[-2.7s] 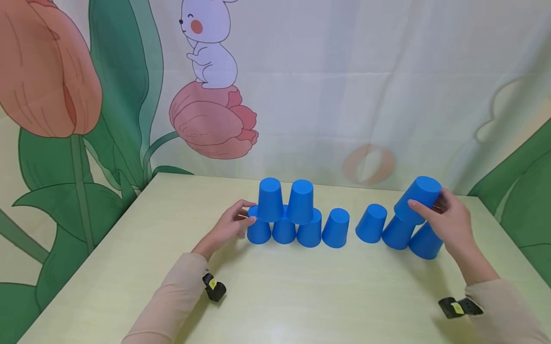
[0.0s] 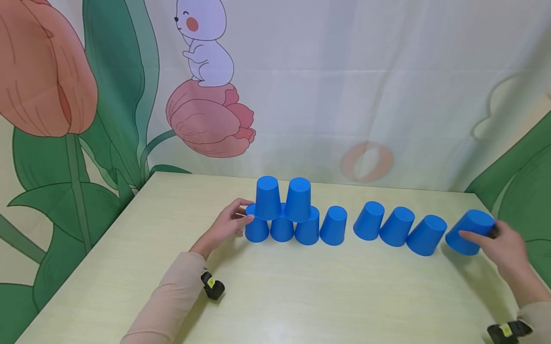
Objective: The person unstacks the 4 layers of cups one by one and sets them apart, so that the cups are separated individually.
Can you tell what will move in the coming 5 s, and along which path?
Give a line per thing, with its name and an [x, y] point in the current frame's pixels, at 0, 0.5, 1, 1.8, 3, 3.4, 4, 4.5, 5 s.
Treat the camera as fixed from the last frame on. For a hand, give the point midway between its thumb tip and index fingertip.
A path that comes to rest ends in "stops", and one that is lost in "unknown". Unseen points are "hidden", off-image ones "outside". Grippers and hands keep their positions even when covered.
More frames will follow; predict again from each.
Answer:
blue plastic cup: [470, 232] [460, 241] [459, 246] stops
right hand: [460, 222] [453, 227] [449, 231] [463, 218] [423, 206] [406, 204] [374, 207] [340, 212] [322, 208]

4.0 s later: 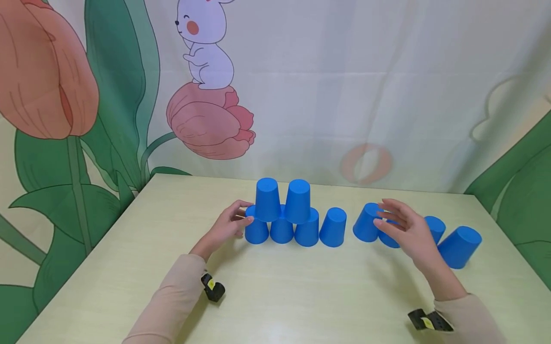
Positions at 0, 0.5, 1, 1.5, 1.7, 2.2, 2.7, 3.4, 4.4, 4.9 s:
blue plastic cup: [298, 202] [298, 202] [298, 202] [298, 202] [298, 202] [297, 201] [298, 200] [303, 204] [326, 215] [340, 219]
right hand: [374, 208] [339, 213] [322, 209] [313, 196] [309, 192] [300, 187] [295, 185] [301, 189] [322, 198] [335, 202]

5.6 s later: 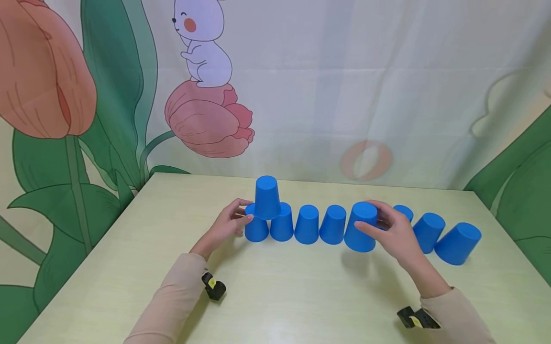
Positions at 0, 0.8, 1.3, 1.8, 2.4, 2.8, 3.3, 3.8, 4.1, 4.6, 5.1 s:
blue plastic cup: [362, 226] [392, 240] [410, 247] [428, 255] [452, 260] [472, 263] [492, 260] stops
right hand: [354, 208] [383, 219] [400, 224] [418, 230] [441, 234] [463, 236] [484, 235] [486, 239] [484, 241] [490, 236] [482, 228]

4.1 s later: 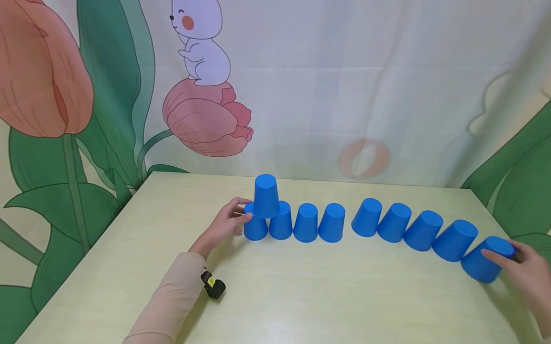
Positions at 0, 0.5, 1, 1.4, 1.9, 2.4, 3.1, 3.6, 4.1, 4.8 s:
right hand: [481, 239] [487, 234] [479, 225] [452, 224] [412, 219] [377, 216] [337, 207] [316, 201] [294, 191] [275, 186]

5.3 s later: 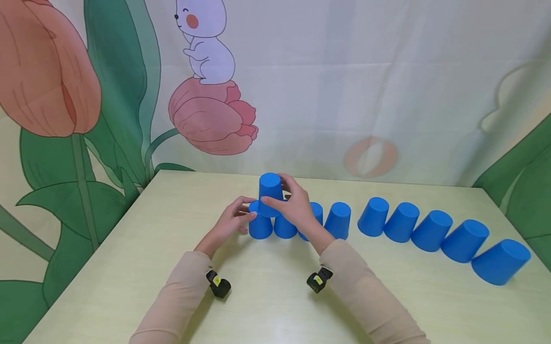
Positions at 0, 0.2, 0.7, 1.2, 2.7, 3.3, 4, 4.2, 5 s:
blue plastic cup: [270, 195] [270, 195] [283, 202] [312, 212] [382, 232] [386, 238] stops
right hand: [270, 183] [270, 183] [282, 190] [310, 199] [375, 216] [380, 223] [375, 208] [363, 206] [334, 206]

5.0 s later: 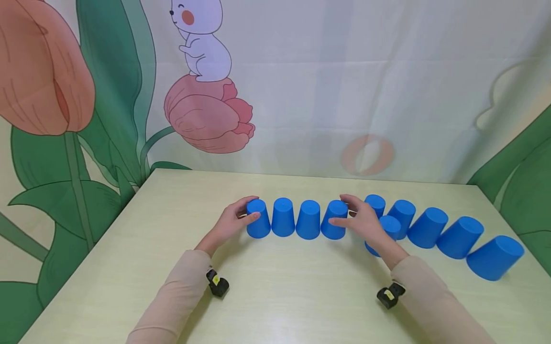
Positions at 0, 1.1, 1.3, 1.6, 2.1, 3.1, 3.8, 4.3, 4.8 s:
blue plastic cup: [334, 220] [339, 218] [342, 216] [349, 214] [365, 210] [401, 212] [424, 215] [428, 221] [418, 233]
right hand: [331, 204] [335, 204] [337, 202] [344, 201] [362, 196] [399, 196] [420, 199] [423, 204] [412, 215]

